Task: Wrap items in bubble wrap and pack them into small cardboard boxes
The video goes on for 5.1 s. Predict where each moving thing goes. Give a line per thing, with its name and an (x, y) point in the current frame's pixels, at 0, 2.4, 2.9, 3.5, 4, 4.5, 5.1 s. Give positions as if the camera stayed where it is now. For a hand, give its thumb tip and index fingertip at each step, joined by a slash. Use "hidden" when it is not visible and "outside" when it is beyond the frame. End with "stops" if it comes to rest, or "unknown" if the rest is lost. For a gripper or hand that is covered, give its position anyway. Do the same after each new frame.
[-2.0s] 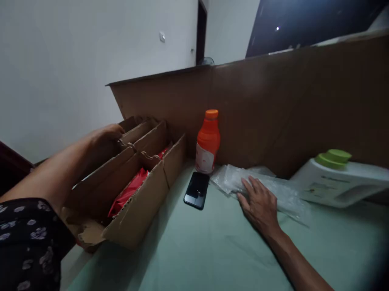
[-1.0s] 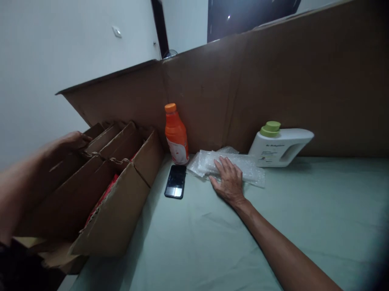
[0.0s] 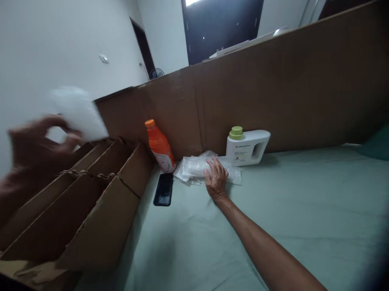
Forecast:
black smartphone: (163, 189) (163, 189) (163, 189) (163, 189) (163, 189) (164, 186) (175, 229)
long bubble wrap sheet: (213, 168) (213, 168) (213, 168) (213, 168) (217, 170) (218, 172) (222, 182)
folded bubble wrap bundle: (79, 115) (199, 166) (199, 166) (199, 166) (198, 166) (195, 169) (195, 169)
folded bubble wrap bundle: hidden hidden hidden (176, 144) (207, 152) stops
right hand: (206, 170)/(205, 161) (210, 171)/(208, 162) (210, 172)/(208, 163) (220, 167)/(218, 159) (209, 169)/(207, 162) (196, 179)/(192, 173) (184, 225)/(179, 219)

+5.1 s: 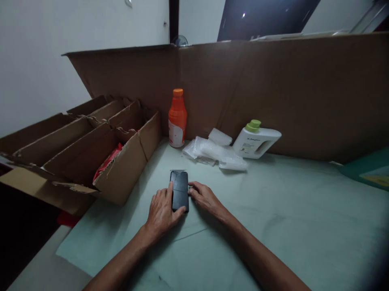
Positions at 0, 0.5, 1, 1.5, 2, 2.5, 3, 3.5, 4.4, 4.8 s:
black smartphone: (179, 191) (178, 192) (178, 193) (176, 192) (177, 192) (176, 191) (163, 176) (158, 158) (162, 160) (162, 160)
long bubble wrap sheet: (230, 159) (230, 159) (230, 159) (230, 159) (230, 159) (230, 159) (230, 159) (230, 159) (238, 183) (243, 222)
left hand: (179, 203)/(172, 183) (174, 202)/(166, 180) (174, 203)/(167, 179) (173, 204)/(166, 179) (172, 201)/(163, 178) (171, 201)/(162, 178) (160, 188)/(151, 176) (161, 188)/(152, 177) (163, 192)/(160, 179) (197, 221)/(198, 203)
right hand: (190, 188)/(184, 185) (189, 197)/(185, 193) (186, 198)/(184, 190) (186, 200)/(184, 190) (190, 197)/(187, 193) (188, 214)/(184, 193) (169, 192)/(172, 179) (161, 170)/(167, 160) (268, 211)/(248, 202) (317, 275)/(296, 250)

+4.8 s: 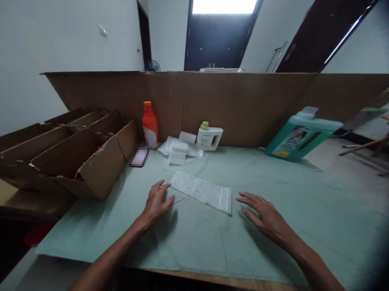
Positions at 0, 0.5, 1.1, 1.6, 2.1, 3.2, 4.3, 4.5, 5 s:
long bubble wrap sheet: (202, 192) (200, 188) (198, 196) (199, 196) (197, 197) (200, 215) (199, 207) (198, 204) (197, 212)
left hand: (169, 195)/(169, 183) (188, 193)/(187, 187) (159, 205)/(159, 196) (170, 207)/(174, 199) (164, 201)/(170, 200) (172, 236)/(189, 212) (188, 229)/(192, 207) (189, 220)/(191, 197) (186, 216)/(189, 201)
right hand: (241, 209)/(232, 199) (212, 201)/(209, 195) (263, 209)/(257, 200) (242, 211)/(237, 205) (230, 195)/(228, 192) (218, 273)/(206, 258) (214, 227)/(207, 216) (208, 232)/(200, 223) (205, 228)/(200, 215)

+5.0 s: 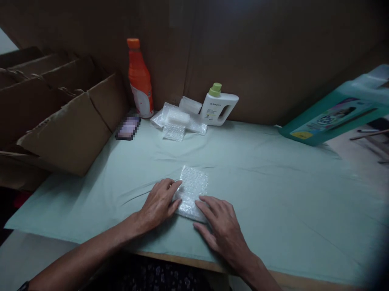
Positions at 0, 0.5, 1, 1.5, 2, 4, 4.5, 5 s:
long bubble wrap sheet: (192, 196) (190, 199) (186, 207) (179, 202) (172, 196) (199, 219) (205, 126) (168, 148)
small cardboard box with red packet: (52, 136) (52, 136) (52, 136) (53, 134) (67, 186) (199, 151) (198, 155) (192, 153)
left hand: (178, 200)/(183, 183) (179, 195)/(181, 180) (180, 217)/(172, 182) (47, 136)/(33, 123) outside (188, 231)/(191, 224) (156, 159)/(167, 155) (156, 162)/(165, 152)
right hand: (199, 215)/(194, 202) (197, 216)/(193, 201) (192, 219)/(188, 194) unknown

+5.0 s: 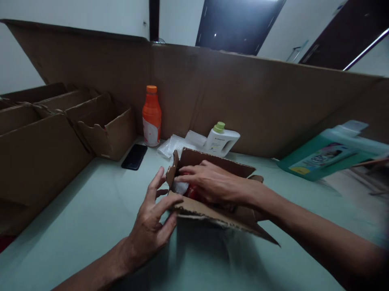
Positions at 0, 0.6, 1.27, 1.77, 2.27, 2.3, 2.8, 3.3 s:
long bubble wrap sheet: (181, 188) (181, 183) (171, 221) (168, 219) (233, 231) (233, 232) (264, 222) (272, 212)
small cardboard box with red packet: (210, 198) (205, 192) (196, 209) (193, 204) (227, 203) (228, 204) (231, 202) (234, 202)
left hand: (173, 208)/(185, 200) (177, 208)/(170, 184) (178, 258)/(172, 232) unknown
right hand: (192, 187)/(177, 187) (232, 229)/(233, 210) (232, 234)/(224, 214) (223, 224)/(218, 205) (249, 190)/(239, 183) (252, 195)/(241, 188) (277, 248)/(270, 225) (268, 255)/(268, 226)

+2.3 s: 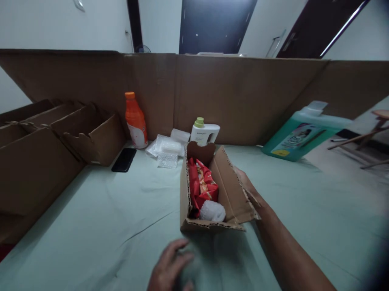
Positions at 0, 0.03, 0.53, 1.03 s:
long bubble wrap sheet: (212, 212) (212, 212) (239, 199) (243, 190)
right hand: (221, 173)/(217, 170) (224, 177)/(219, 173) (247, 219)/(246, 203) (240, 226)/(243, 203)

